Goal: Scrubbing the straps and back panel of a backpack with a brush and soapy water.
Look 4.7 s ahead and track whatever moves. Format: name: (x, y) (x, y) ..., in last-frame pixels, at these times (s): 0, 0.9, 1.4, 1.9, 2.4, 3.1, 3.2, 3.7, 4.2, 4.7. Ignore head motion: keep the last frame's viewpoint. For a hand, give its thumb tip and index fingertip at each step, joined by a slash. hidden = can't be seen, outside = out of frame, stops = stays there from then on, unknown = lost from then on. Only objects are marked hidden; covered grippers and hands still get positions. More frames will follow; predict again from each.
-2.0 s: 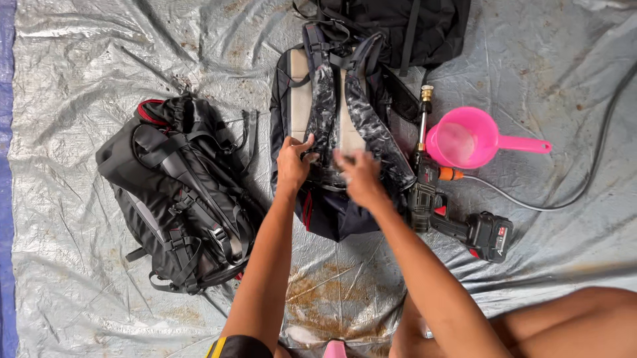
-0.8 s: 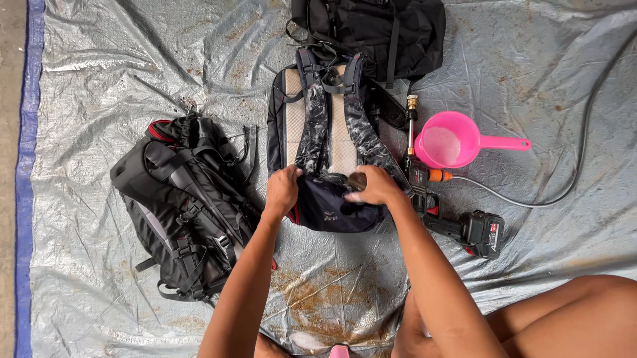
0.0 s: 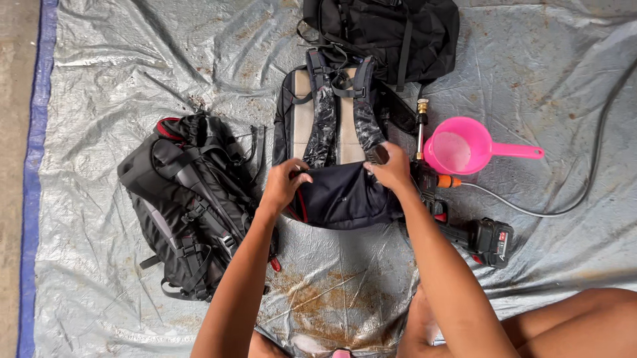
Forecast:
small dark scrub brush: (376, 155) (343, 190) (331, 196) (346, 181) (329, 207) (327, 183) (327, 167) (342, 171) (372, 172) (376, 174)
left hand: (312, 176)/(309, 167) (324, 177)/(319, 179) (322, 221)/(325, 162) (322, 223)/(325, 164) (315, 222)/(323, 163) (317, 225)/(318, 164) stops
right hand: (365, 163)/(373, 144) (334, 198)/(334, 186) (324, 198)/(317, 182) (336, 182)/(334, 164) (315, 209)/(316, 189) (315, 179)/(323, 164) (315, 161)/(323, 145) (327, 165)/(334, 146) (360, 161)/(363, 150) (363, 165)/(365, 152)

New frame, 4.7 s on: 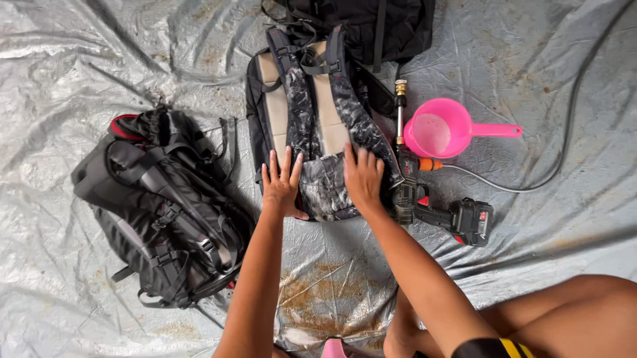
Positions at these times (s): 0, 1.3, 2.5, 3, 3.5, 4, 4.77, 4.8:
small dark scrub brush: (360, 165) (319, 201) (354, 164) (349, 163) (334, 175) (437, 106) (421, 121) (411, 119)
left hand: (304, 220)/(301, 155) (301, 220)/(299, 156) (307, 214)/(282, 151) (306, 214)/(282, 151) (302, 213)/(307, 149) (305, 214)/(306, 149) (322, 188)/(306, 150) (323, 186)/(306, 149)
right hand: (346, 156)/(348, 143) (304, 200)/(304, 182) (343, 168)/(341, 150) (341, 168)/(339, 154) (324, 176)/(325, 162) (435, 99)/(447, 102) (412, 111)/(419, 110) (400, 113)/(405, 111)

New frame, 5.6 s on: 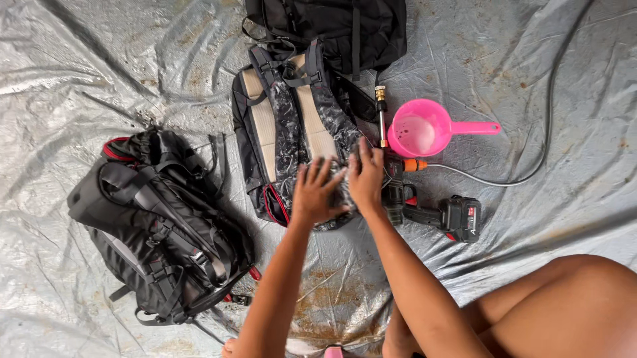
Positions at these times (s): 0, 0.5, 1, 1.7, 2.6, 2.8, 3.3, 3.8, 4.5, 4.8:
small dark scrub brush: (362, 157) (344, 180) (337, 194) (350, 156) (332, 212) (341, 166) (338, 174) (335, 202) (334, 210) (333, 178)
left hand: (348, 212)/(347, 171) (327, 222)/(328, 174) (321, 220)/(328, 172) (327, 221)/(326, 171) (320, 221)/(326, 173) (325, 221)/(325, 175) (325, 220)/(324, 173) (321, 218)/(324, 173) (321, 216)/(325, 167) (323, 215)/(322, 168)
right hand: (353, 157)/(361, 139) (333, 179)/(339, 159) (329, 193)/(333, 176) (337, 153)/(347, 137) (324, 215)/(326, 201) (331, 164)/(337, 147) (329, 171)/(333, 156) (326, 203)/(330, 186) (324, 212)/(326, 196) (326, 182)/(330, 166)

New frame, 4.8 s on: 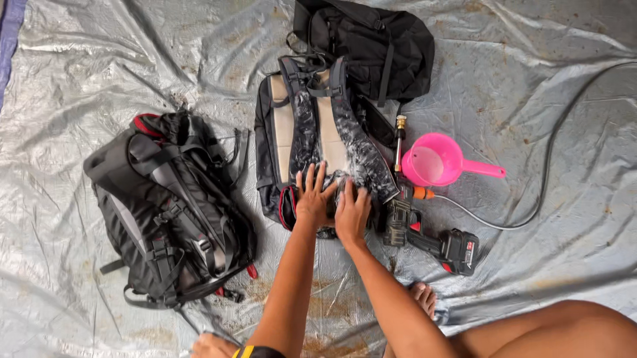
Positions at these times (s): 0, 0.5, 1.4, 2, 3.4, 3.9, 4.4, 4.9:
small dark scrub brush: (349, 191) (349, 211) (348, 194) (415, 143) (288, 210) (289, 205) (304, 193) (298, 202)
left hand: (332, 225)/(340, 180) (332, 225)/(341, 180) (332, 226)/(338, 184) (319, 201)/(314, 195) (302, 185)/(312, 167) (294, 197)/(312, 160) (277, 192)/(311, 160) (280, 187)/(310, 157)
right hand: (342, 193)/(349, 179) (338, 211)/(350, 195) (340, 195)/(346, 177) (411, 144)/(427, 131) (283, 228)/(274, 215) (294, 228)/(280, 199) (301, 202)/(289, 186) (283, 199)/(288, 203)

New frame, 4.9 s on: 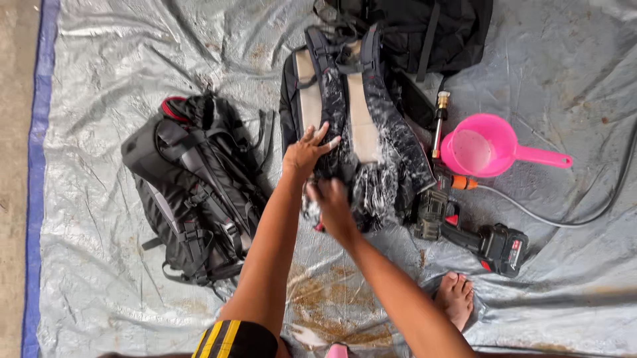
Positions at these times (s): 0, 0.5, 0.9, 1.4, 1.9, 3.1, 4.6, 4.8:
navy backpack with beige back panel: (350, 131) (349, 133) (349, 132) (349, 130) (349, 130) (347, 132) (343, 162) (345, 167)
small dark scrub brush: (323, 191) (321, 191) (336, 142) (333, 132) (336, 180) (372, 155) (343, 162) (355, 165)
left hand: (307, 172)/(338, 141) (305, 179)/(333, 132) (308, 177)/(324, 123) (310, 180)/(320, 123) (308, 176)/(321, 124) (308, 173)/(333, 129) (334, 206)/(326, 169) (333, 214)/(331, 171)
right hand: (308, 188)/(314, 191) (322, 202)/(308, 194) (343, 146)/(329, 133) (336, 133)/(329, 119) (339, 186)/(323, 172) (369, 162)/(360, 146) (329, 160)/(329, 139) (341, 165)/(342, 143)

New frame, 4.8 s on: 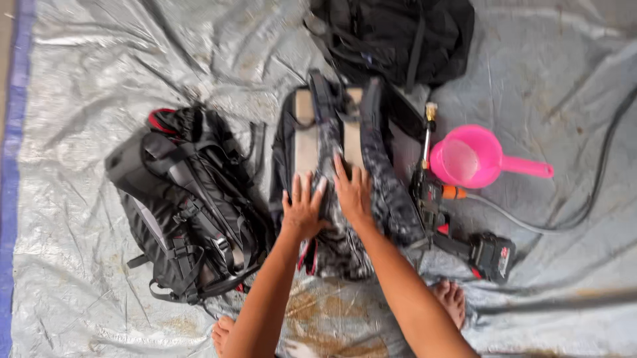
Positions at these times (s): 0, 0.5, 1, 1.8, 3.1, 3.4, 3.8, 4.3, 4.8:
navy backpack with beige back panel: (338, 177) (341, 196) stops
small dark scrub brush: (348, 175) (344, 172) (338, 188) (342, 143) (373, 164) (459, 142) (456, 142) (360, 188) (357, 177)
left hand: (328, 225)/(324, 181) (339, 226)/(327, 193) (330, 224)/(327, 188) (339, 221)/(331, 182) (342, 226)/(352, 196) (351, 232)/(358, 198) (339, 254)/(359, 196) (344, 259)/(350, 208) (345, 255)/(350, 207)
right hand: (335, 175)/(336, 153) (331, 173)/(337, 151) (328, 189)/(332, 169) (331, 147)/(332, 130) (368, 158)/(382, 144) (452, 143)/(470, 137) (447, 147)/(479, 140) (349, 195)/(351, 177) (346, 181)/(345, 165)

